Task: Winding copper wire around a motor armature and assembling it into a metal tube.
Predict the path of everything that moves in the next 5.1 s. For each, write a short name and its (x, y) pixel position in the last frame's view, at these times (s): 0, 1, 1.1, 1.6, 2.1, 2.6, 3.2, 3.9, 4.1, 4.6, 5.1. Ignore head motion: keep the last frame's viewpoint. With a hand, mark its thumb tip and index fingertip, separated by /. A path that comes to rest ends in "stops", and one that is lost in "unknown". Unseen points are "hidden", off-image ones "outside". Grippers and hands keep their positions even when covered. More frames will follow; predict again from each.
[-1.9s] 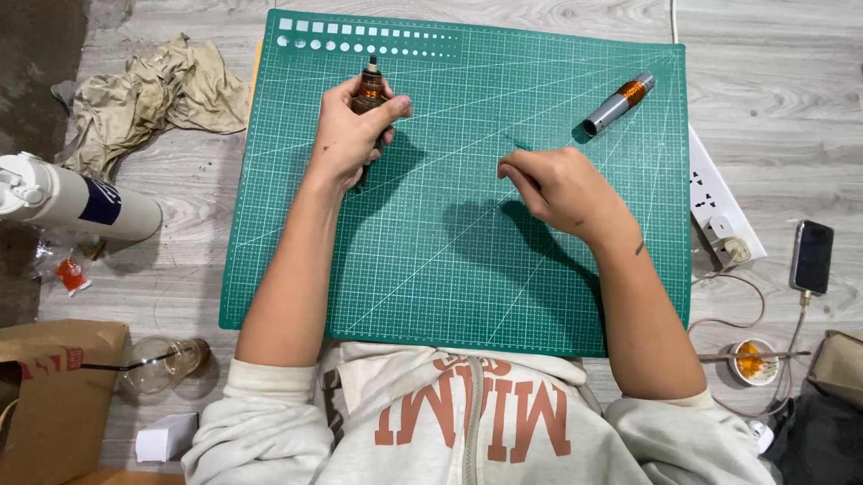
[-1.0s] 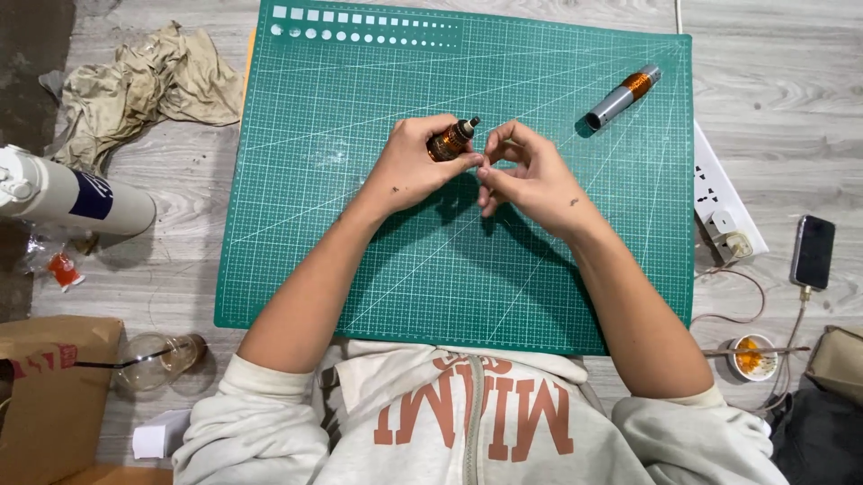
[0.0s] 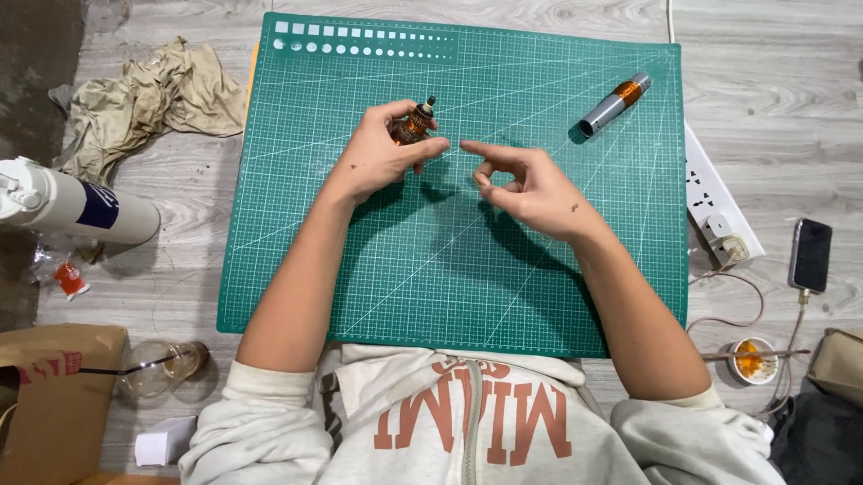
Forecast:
copper-wound motor armature: (409, 128) (469, 205) (463, 198) (454, 186) (434, 169) (451, 198) (447, 162) (439, 147) (439, 146) (443, 154) (449, 158)
left hand: (447, 143)/(434, 132) (467, 219)/(487, 183) (465, 216)/(482, 178) (450, 198)/(466, 161) (448, 181)/(443, 151) (456, 210)/(469, 184) (474, 175)/(468, 149) (465, 155)/(467, 145) (464, 152)/(465, 147) (471, 161)/(472, 157) (477, 168)/(478, 160)
right hand: (487, 191)/(464, 143) (514, 157)/(506, 165) (508, 165)/(495, 173) (487, 189)/(483, 204) (480, 194)/(470, 205) (488, 164)/(495, 180) (489, 160)/(495, 182) (488, 157)/(481, 152) (489, 157)/(485, 156) (482, 163)/(478, 163) (497, 147)/(485, 149)

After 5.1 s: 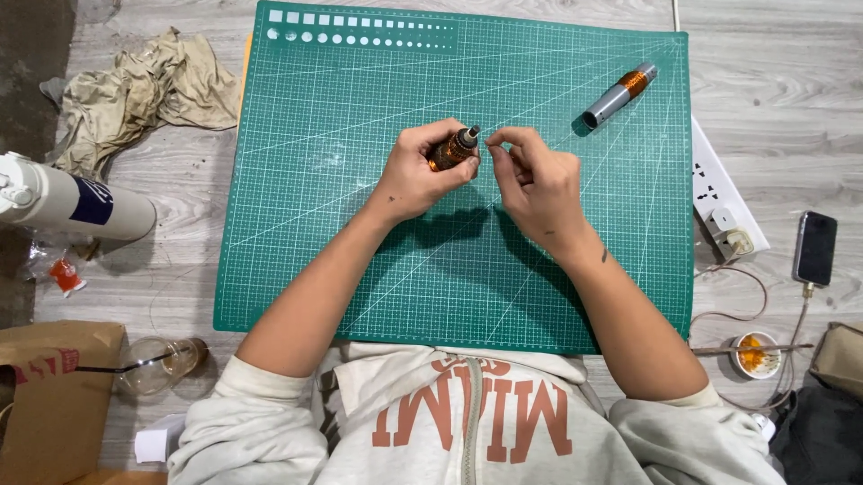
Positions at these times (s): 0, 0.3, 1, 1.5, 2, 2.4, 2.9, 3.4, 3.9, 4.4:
right hand: (498, 140)/(487, 142) (499, 141)/(487, 140) (492, 156)/(488, 154) (495, 160)/(494, 155) (502, 147)/(498, 142) (499, 149)/(486, 146) (486, 154)/(479, 150) (489, 162)/(479, 155) (489, 166)/(486, 155) (485, 159)/(481, 153)

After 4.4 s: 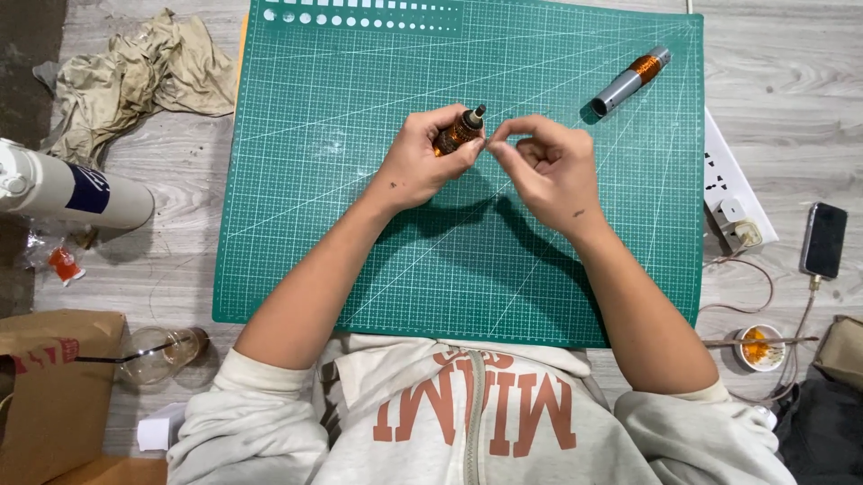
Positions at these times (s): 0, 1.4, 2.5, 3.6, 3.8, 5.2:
copper-wound motor armature: (453, 136) (442, 127) (450, 139) (457, 171) (469, 192) (462, 165)
left hand: (479, 142)/(483, 143) (472, 131)/(478, 134) (481, 147)/(466, 141) (456, 186)/(450, 168) (476, 207)/(471, 188) (461, 170)/(458, 155)
right hand: (493, 146)/(489, 140) (488, 155)/(486, 152) (484, 152)/(485, 137) (490, 170)/(486, 184) (511, 147)/(504, 158) (491, 168)/(494, 176)

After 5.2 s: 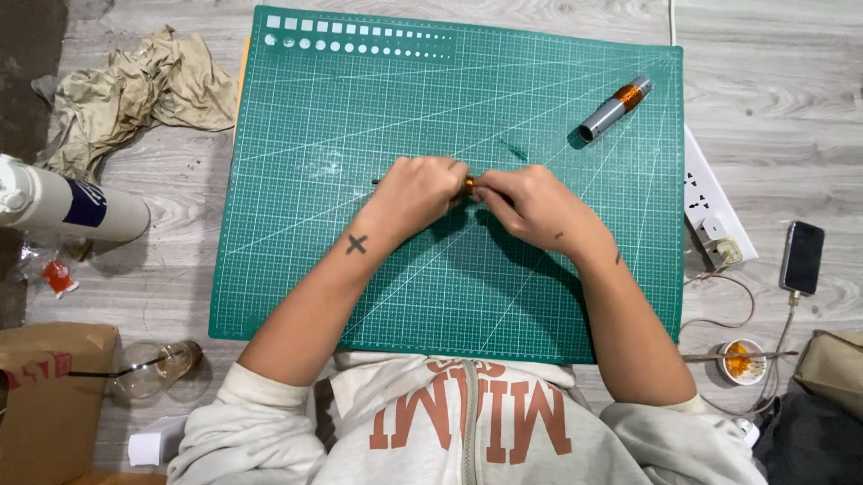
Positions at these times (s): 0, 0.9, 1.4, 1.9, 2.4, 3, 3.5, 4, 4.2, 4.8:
copper-wound motor armature: (456, 186) (439, 157) (453, 164) (457, 165) (442, 162) (443, 166) (443, 165) (446, 161) (448, 160) (454, 162)
left hand: (455, 190)/(452, 177) (456, 154)/(456, 149) (453, 132)/(466, 143) (457, 137)/(471, 144) (439, 129)/(461, 143) (440, 130)/(464, 147) (439, 128)/(465, 146) (444, 125)/(469, 144) (446, 126)/(471, 142) (456, 127)/(475, 148)
right hand: (484, 190)/(487, 197) (497, 157)/(498, 155) (488, 152)/(483, 159) (491, 142)/(486, 138) (482, 152)/(482, 153) (480, 160)/(482, 168) (482, 157)/(483, 164) (483, 156)/(484, 163) (483, 157)/(484, 162) (483, 151)/(484, 152)

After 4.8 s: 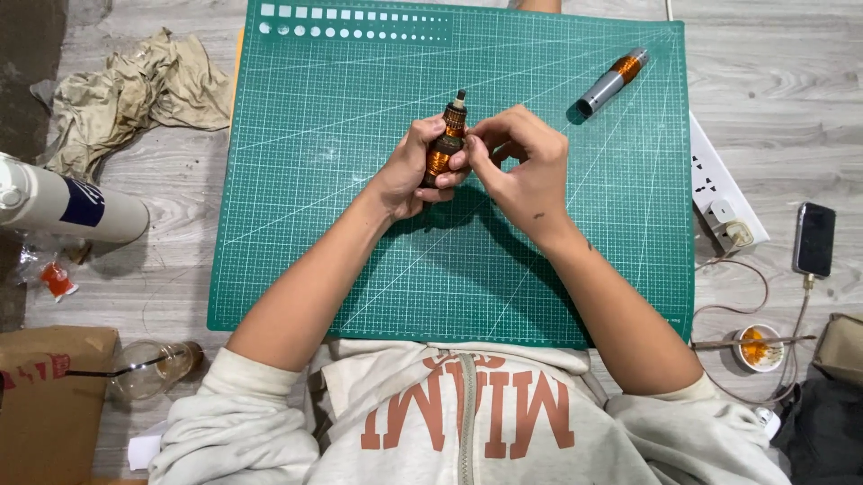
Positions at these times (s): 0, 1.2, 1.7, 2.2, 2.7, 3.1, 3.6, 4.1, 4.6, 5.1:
left hand: (445, 111)/(465, 133) (455, 120)/(476, 133) (458, 119)/(471, 131) (456, 121)/(467, 133) (459, 126)/(465, 135) (461, 127)/(462, 134) (458, 124)/(459, 130) stops
right hand: (472, 134)/(472, 135) (482, 130)/(479, 130) (478, 127)/(481, 132) (476, 131)/(476, 134) (474, 131)/(474, 134) (481, 128)/(482, 128) (480, 133)/(475, 130) (475, 130)/(483, 122) (480, 129)/(480, 134) (477, 125)/(479, 115)

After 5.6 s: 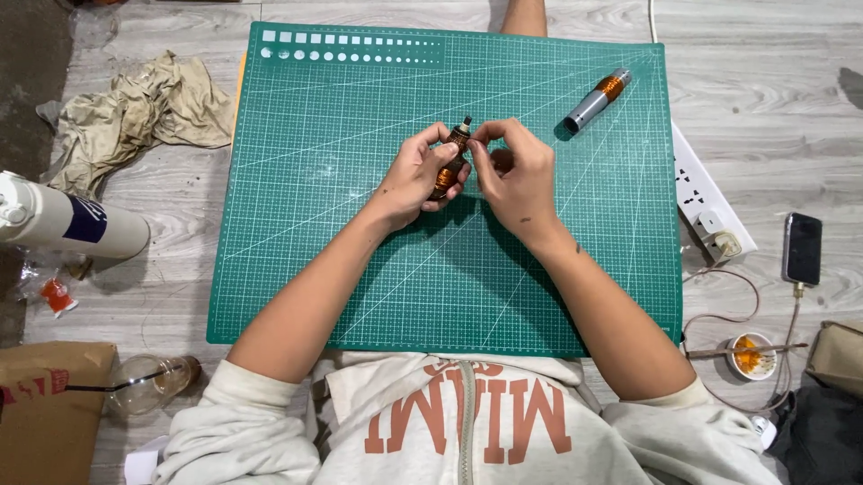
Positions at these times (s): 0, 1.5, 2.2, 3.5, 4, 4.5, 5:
copper-wound motor armature: (448, 168) (443, 171) (453, 169) (462, 164) (457, 159) (445, 148) (439, 140)
left hand: (455, 142)/(459, 150) (450, 143)/(451, 155) (462, 143)/(463, 156) (467, 146)/(475, 149) (460, 137)/(475, 146) (445, 122)/(462, 128) (437, 112)/(452, 111)
right hand: (476, 135)/(473, 137) (473, 131)/(476, 131) (491, 123)/(486, 120) (520, 110)/(519, 101) (514, 112)/(512, 103) (568, 95)/(564, 85) (470, 152)/(475, 116)

